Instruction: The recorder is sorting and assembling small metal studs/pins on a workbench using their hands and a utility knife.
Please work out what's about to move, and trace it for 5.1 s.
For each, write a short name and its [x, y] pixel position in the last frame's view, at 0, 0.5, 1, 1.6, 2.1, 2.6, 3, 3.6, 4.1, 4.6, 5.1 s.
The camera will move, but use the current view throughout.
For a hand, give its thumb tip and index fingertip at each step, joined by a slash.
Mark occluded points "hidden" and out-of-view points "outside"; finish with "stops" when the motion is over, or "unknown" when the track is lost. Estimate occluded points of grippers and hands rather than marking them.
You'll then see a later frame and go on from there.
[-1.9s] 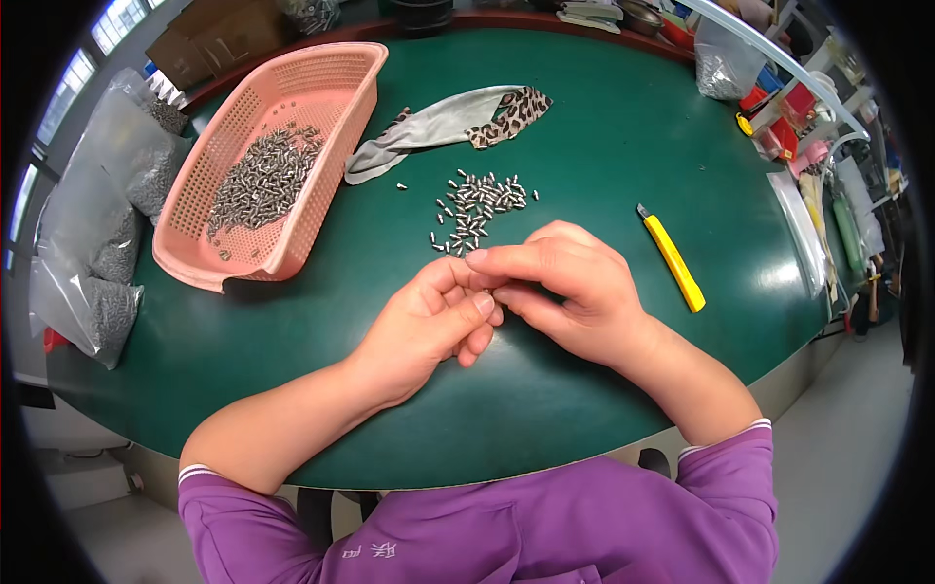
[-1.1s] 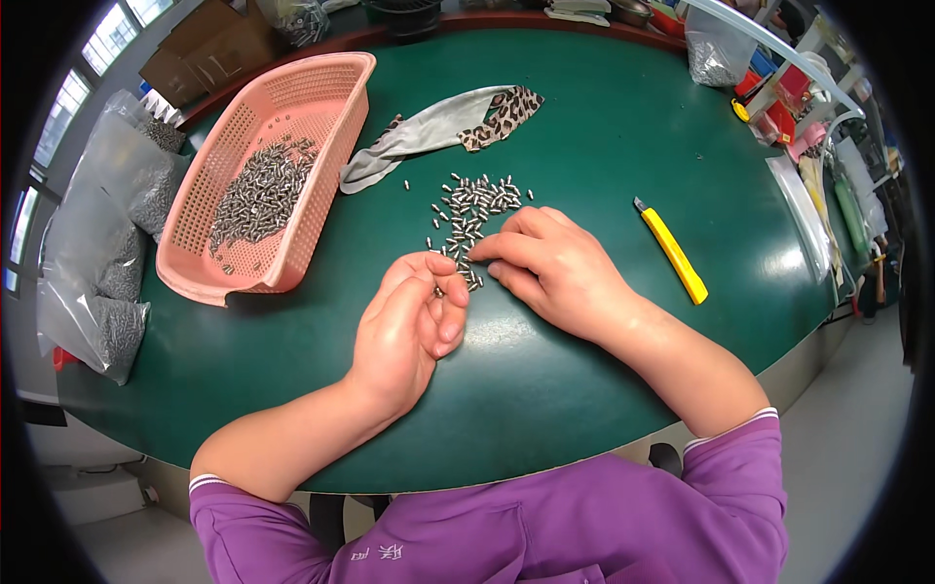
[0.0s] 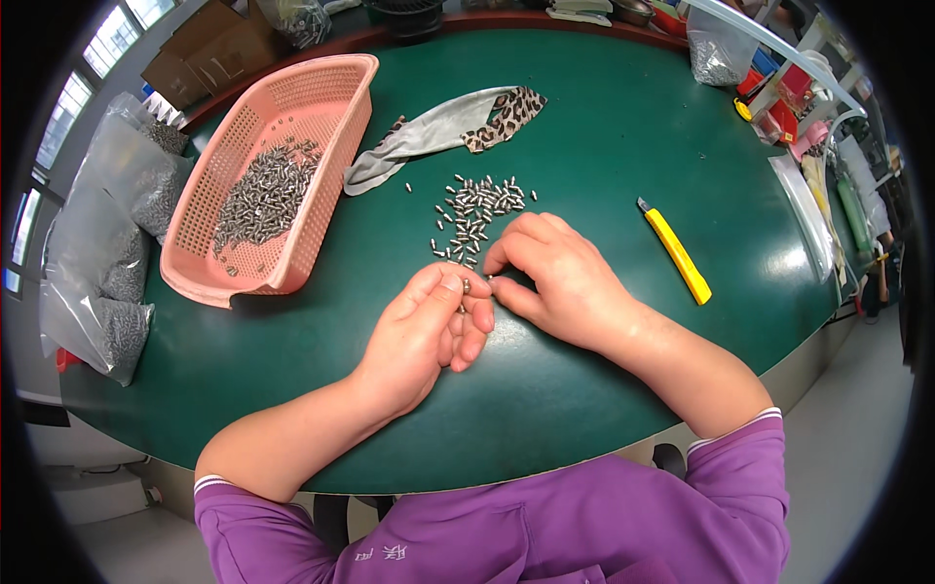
small metal pin: hidden hidden [332, 285] [332, 285] [332, 285] [381, 268] [437, 251] [530, 226] [518, 299] hidden hidden
handful of metal pins: [463, 302] hidden hidden hidden hidden [547, 438] [542, 430] [499, 351] [480, 307] [481, 326] [436, 290]
left hand: [452, 275]/[482, 285] [474, 284]/[484, 286] [469, 282]/[484, 296] [469, 283]/[484, 291] [536, 375]/[537, 393] [567, 430]/[566, 447] [566, 420]/[561, 435] [507, 322]/[518, 341] [496, 309]/[507, 297] [476, 290]/[500, 302] [426, 259]/[444, 258]
right hand: [505, 284]/[501, 268] [499, 275]/[490, 267] [496, 285]/[489, 275] [503, 273]/[491, 264] [419, 269]/[353, 270] [303, 296]/[258, 288] [363, 287]/[354, 277] [500, 233]/[497, 230] [511, 297]/[510, 293] [525, 267]/[509, 256] [511, 298]/[492, 287]

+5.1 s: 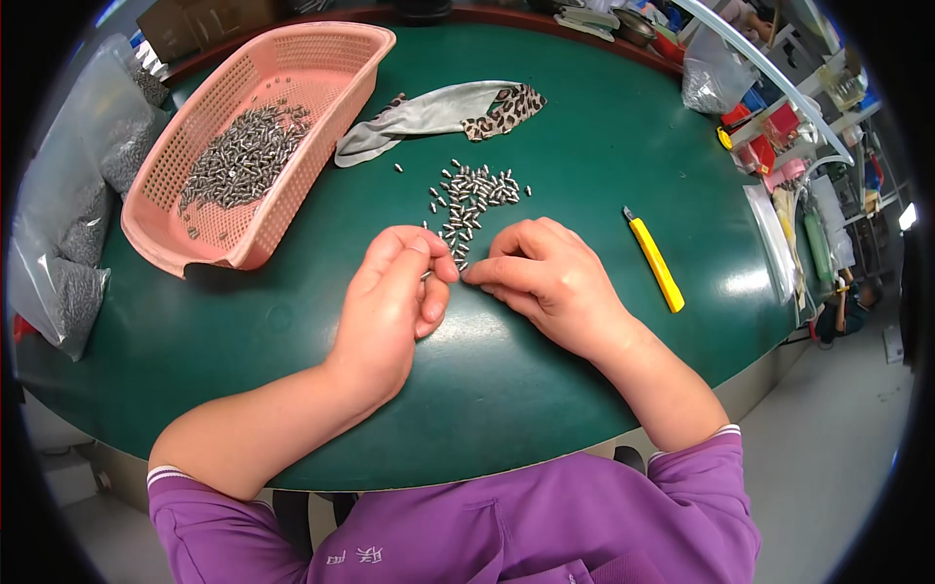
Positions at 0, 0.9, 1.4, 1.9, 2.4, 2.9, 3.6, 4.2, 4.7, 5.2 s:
handful of metal pins: [427, 274] [444, 281] [454, 285] [455, 286] [449, 281] [453, 283] [456, 300] [441, 291] [448, 294] [454, 298]
left hand: [419, 242]/[438, 242] [468, 278]/[489, 287] [472, 286]/[482, 277] [485, 289]/[481, 277] [480, 283]/[477, 275] [480, 281]/[482, 280] [451, 263]/[480, 277] [432, 251]/[455, 257] [463, 269]/[477, 276] [449, 263]/[477, 270]
right hand: [497, 290]/[481, 277] [490, 290]/[473, 274] [504, 266]/[500, 251] [490, 280]/[480, 273] [499, 271]/[490, 239] [497, 282]/[497, 233] [522, 244]/[505, 202] [497, 274]/[491, 261] [506, 254]/[483, 227] [501, 265]/[497, 247]

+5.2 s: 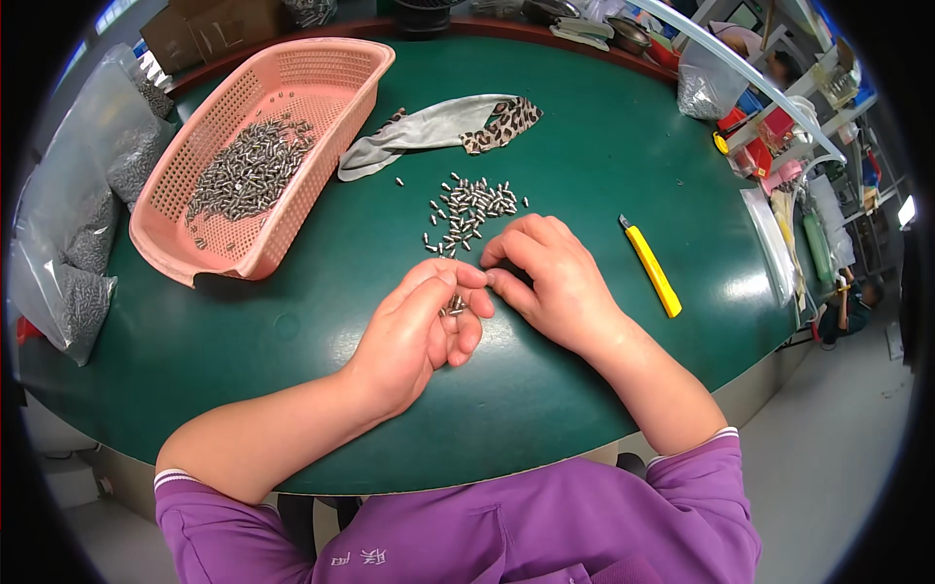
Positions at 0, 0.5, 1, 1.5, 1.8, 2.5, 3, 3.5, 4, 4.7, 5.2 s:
handful of metal pins: [454, 307] [445, 296] [454, 310] [446, 294] [451, 299] [462, 312] [446, 292] [460, 314] [470, 335] [470, 332] hidden
left hand: [450, 273]/[476, 280] [478, 288]/[481, 286] [453, 271]/[476, 286] [475, 285]/[478, 284] [464, 277]/[477, 285] [464, 280]/[482, 290] [472, 282]/[480, 287] [457, 275]/[484, 292] [472, 290]/[501, 315] [466, 293]/[492, 303] [264, 155]/[254, 90]
right hand: [500, 274]/[496, 257] [494, 284]/[481, 272] [503, 268]/[475, 244] [491, 279]/[485, 268] [507, 254]/[488, 239] [504, 263]/[504, 252] [497, 275]/[496, 264] [503, 260]/[490, 249] [500, 272]/[486, 255] [497, 300]/[491, 291] [489, 268]/[495, 258]

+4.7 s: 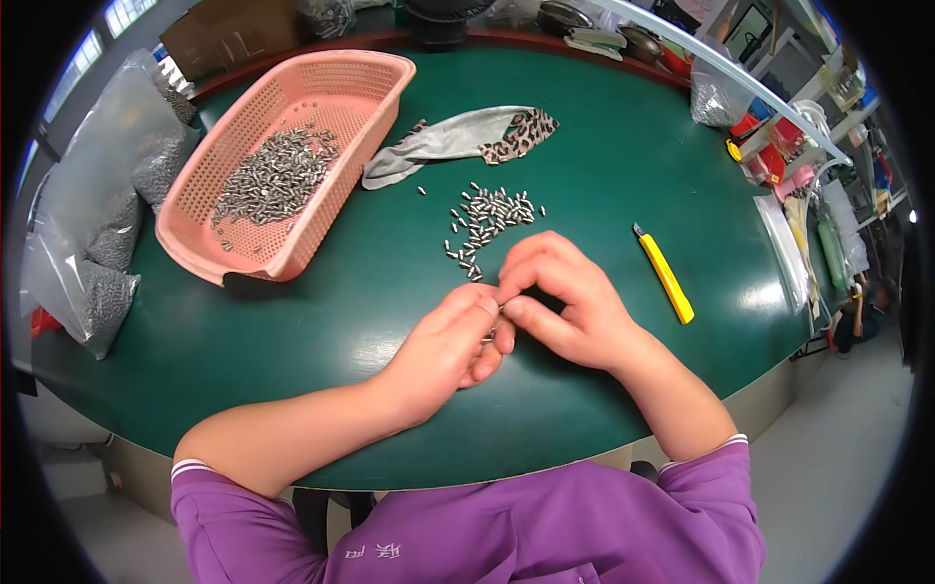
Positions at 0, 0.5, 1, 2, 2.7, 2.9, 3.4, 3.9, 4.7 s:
yellow utility knife: [665, 274] [665, 274] [665, 274] [583, 438] [528, 437] [526, 437] [532, 428] [653, 280] [637, 268]
small metal pin: hidden hidden [485, 308] [480, 365] [488, 399] [487, 400] [489, 396] [485, 358] [476, 289]
left hand: [486, 296]/[510, 306] [293, 162]/[283, 100] [470, 307]/[476, 294] [470, 370]/[463, 359] [478, 407]/[465, 398] [476, 408]/[463, 398] [478, 404]/[465, 395] [501, 332]/[502, 324] [473, 284]/[494, 279]
right hand: [516, 304]/[510, 295] [508, 273]/[514, 263] [503, 310]/[498, 297] [584, 463]/[597, 423] [546, 480]/[534, 431] [545, 483]/[532, 432] [553, 477]/[536, 428] [656, 316]/[657, 271] [548, 224]/[548, 211]

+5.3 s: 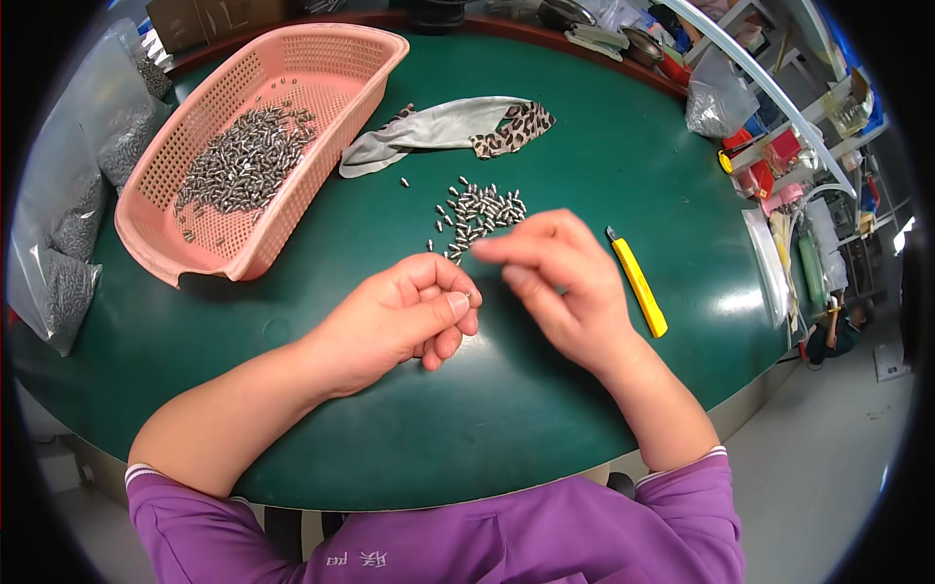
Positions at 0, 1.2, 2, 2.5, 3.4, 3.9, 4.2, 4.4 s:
handful of metal pins: hidden hidden [438, 292] hidden hidden [418, 289] [428, 274] [436, 289]
left hand: [466, 297]/[471, 300] [470, 295]/[468, 294] [465, 297]/[471, 289] [451, 274]/[470, 290] [464, 288]/[472, 286] [422, 257]/[451, 266] [448, 277]/[455, 273] [468, 289]/[466, 293]
right hand: [503, 277]/[486, 254] [485, 289]/[480, 276] [484, 284]/[481, 274] [487, 277]/[481, 263] [481, 285]/[473, 271] [485, 276]/[471, 260] [484, 279]/[485, 265] [476, 290]/[476, 275]

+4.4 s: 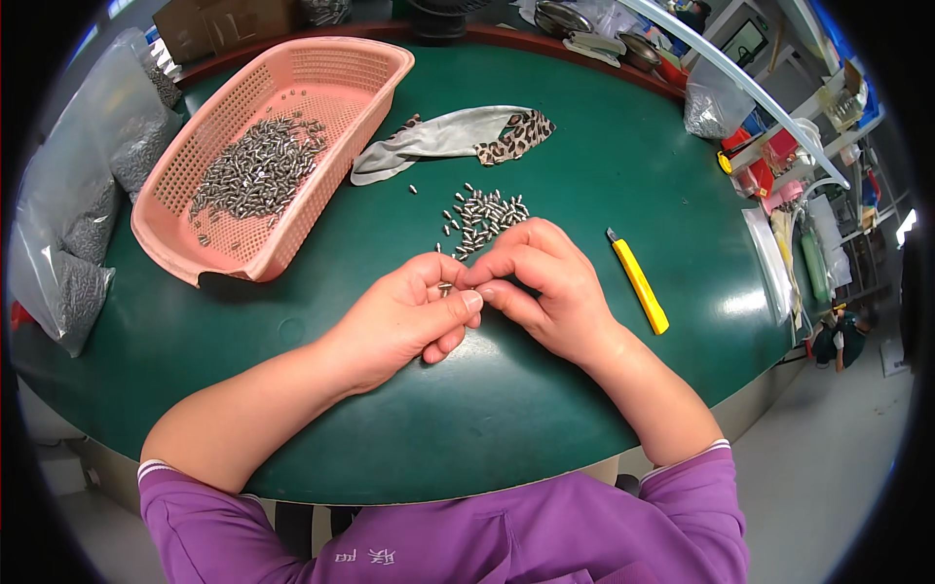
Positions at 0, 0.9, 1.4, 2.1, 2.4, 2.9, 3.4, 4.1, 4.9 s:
left hand: [474, 288]/[473, 292] [464, 282]/[475, 281] [461, 270]/[478, 286] [448, 263]/[465, 274] [474, 286]/[477, 289] [453, 267]/[474, 287] [457, 268]/[474, 284] [456, 265]/[473, 286] [470, 283]/[475, 279]
right hand: [482, 289]/[482, 275] [489, 275]/[486, 265] [513, 243]/[508, 231] [502, 262]/[495, 249] [482, 285]/[478, 274] [519, 237]/[507, 222] [507, 259]/[507, 248] [501, 259]/[494, 246] [480, 285]/[476, 273]

